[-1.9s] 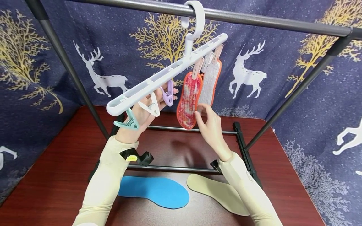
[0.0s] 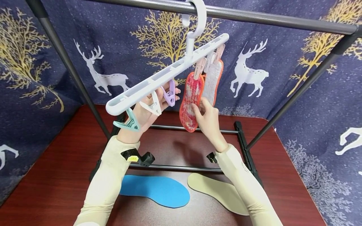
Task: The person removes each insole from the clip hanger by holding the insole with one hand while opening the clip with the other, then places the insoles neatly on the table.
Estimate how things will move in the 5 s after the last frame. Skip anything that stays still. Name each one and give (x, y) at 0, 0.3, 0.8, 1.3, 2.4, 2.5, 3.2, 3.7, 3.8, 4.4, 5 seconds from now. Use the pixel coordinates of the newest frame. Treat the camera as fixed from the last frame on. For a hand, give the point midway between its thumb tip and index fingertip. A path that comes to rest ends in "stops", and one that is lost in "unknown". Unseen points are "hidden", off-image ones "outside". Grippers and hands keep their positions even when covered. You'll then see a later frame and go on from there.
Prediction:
red patterned insole: (191, 102) (193, 106) (195, 109) (196, 109) (196, 112) (196, 112) (196, 113) (195, 114) (195, 114) (193, 114) (192, 116)
white clip hanger: (176, 69) (176, 69) (176, 69) (176, 69) (176, 69) (176, 69) (176, 69) (176, 69) (176, 69) (170, 61) (169, 61)
left hand: (167, 82) (167, 84) (164, 84) (164, 82) (161, 87) (161, 87) (172, 87) (183, 82) (185, 80) (194, 75) (199, 73)
right hand: (192, 102) (195, 101) (198, 101) (200, 103) (200, 107) (200, 108) (199, 109) (197, 111) (197, 111) (195, 112) (194, 114)

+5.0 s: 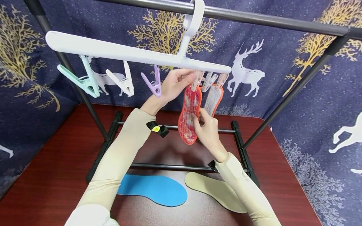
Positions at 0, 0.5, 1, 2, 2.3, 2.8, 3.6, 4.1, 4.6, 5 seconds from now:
red patterned insole: (189, 115) (189, 115) (188, 117) (187, 120) (187, 122) (188, 124) (190, 126) (192, 127) stops
right hand: (192, 113) (191, 114) (190, 115) (189, 119) (189, 120) (190, 123) (192, 124) (195, 125) (197, 124) (199, 126)

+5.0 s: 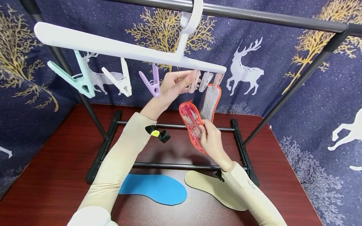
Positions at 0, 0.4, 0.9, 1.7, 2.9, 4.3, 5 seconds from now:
red patterned insole: (193, 127) (193, 128) (196, 130) (200, 131) (204, 135) (216, 139) (219, 141)
right hand: (198, 125) (198, 126) (201, 126) (204, 128) (208, 130) (220, 134) (222, 136)

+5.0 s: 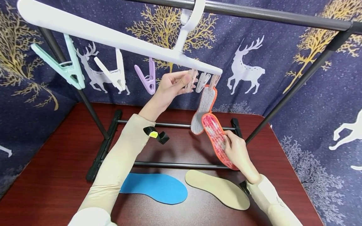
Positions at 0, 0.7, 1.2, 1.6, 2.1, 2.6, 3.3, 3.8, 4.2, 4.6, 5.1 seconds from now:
red patterned insole: (219, 141) (222, 143) (225, 146) (228, 148) (230, 151) (232, 153) (237, 157) (243, 161) (246, 163) (250, 164) (252, 164)
right hand: (222, 135) (225, 137) (228, 140) (230, 142) (232, 144) (234, 145) (238, 150) (243, 155) (245, 157) (248, 158) (251, 158)

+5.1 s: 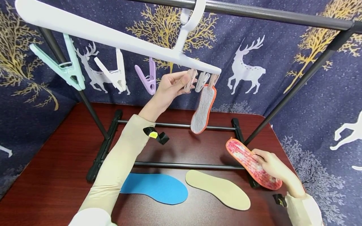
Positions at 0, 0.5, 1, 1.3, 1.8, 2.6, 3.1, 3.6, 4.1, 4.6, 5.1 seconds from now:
red patterned insole: (252, 164) (256, 163) (262, 164) (265, 164) (272, 161) (277, 156) (274, 154) (271, 156) (266, 159) (265, 161) (264, 162)
right hand: (251, 158) (256, 158) (262, 160) (265, 160) (271, 157) (278, 149) (277, 148) (275, 149) (269, 150) (267, 150) (266, 152)

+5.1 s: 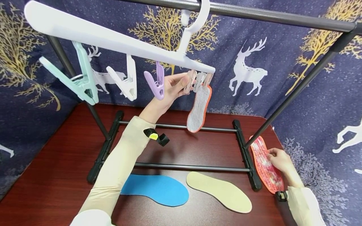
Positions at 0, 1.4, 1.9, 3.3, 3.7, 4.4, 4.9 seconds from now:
gray insole with orange trim: (200, 108) (200, 108) (200, 108) (200, 108) (200, 108) (206, 111) (212, 113)
left hand: (191, 74) (191, 74) (192, 75) (193, 76) (193, 76) (194, 78) (198, 79)
right hand: (268, 154) (268, 156) (249, 149) (215, 123) (209, 118) (207, 111) (213, 111)

